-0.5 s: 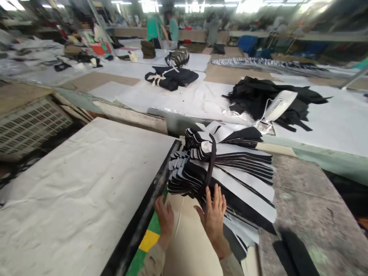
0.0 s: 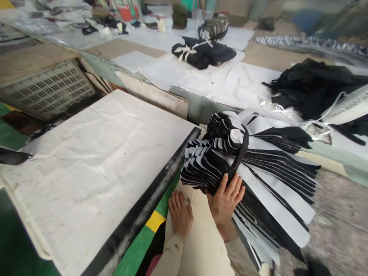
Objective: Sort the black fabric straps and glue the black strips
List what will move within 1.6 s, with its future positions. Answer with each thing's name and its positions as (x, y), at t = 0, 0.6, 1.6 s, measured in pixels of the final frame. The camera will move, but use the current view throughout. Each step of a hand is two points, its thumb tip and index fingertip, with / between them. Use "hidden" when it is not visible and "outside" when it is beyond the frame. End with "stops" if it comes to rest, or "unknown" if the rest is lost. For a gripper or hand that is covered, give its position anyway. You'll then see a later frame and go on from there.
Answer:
tied bundle of black and white fabric strips: (253, 142) (245, 132) (255, 134)
tied bundle of black and white fabric strips: (230, 178) (226, 166) (223, 164)
left hand: (187, 203)/(181, 192) (187, 202)/(180, 191) (205, 171)/(202, 163)
right hand: (210, 185)/(224, 172) (213, 174)/(221, 154) (220, 165)/(226, 136)

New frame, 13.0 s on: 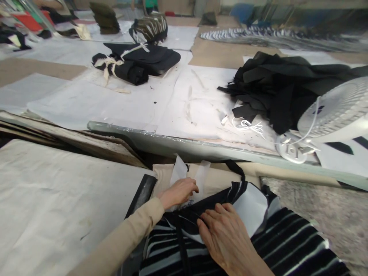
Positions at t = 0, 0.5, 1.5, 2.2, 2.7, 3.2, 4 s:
tied bundle of black and white fabric strips: (221, 238) (221, 240) (223, 249) outside outside outside outside
white paper strip with handwriting: (197, 182) (197, 187) (178, 172) outside hidden hidden outside
left hand: (190, 195)/(196, 194) (187, 201)/(187, 203) (177, 156)/(173, 161) outside unknown
right hand: (202, 217)/(203, 231) (201, 217)/(204, 231) (202, 215)/(205, 232) (195, 199)/(199, 203) unknown

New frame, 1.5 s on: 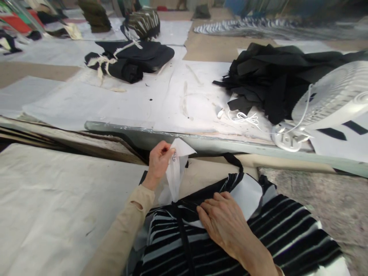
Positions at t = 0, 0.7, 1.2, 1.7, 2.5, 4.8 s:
tied bundle of black and white fabric strips: (221, 234) outside hidden outside outside outside
white paper strip with handwriting: (175, 165) outside hidden hidden outside hidden
left hand: (175, 150)/(171, 155) outside unknown
right hand: (200, 205)/(204, 220) (194, 190)/(198, 194) unknown

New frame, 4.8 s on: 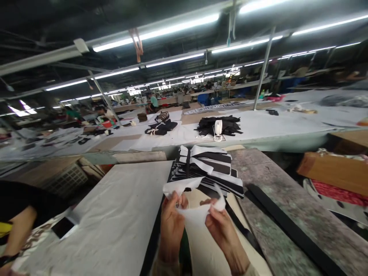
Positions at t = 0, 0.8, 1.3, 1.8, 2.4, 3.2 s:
white paper strip with handwriting: (194, 213) (177, 239) (165, 222) (150, 198) (163, 203) (159, 207)
left hand: (178, 193)/(177, 199) (131, 201)/(131, 188) (126, 196)/(124, 185) (135, 189)/(127, 178) (141, 194)/(139, 180) (138, 198)/(132, 184)
right hand: (213, 211)/(210, 208) outside (234, 250)/(229, 233) (192, 211)/(188, 193) (197, 211)/(205, 194) (193, 216)/(200, 197)

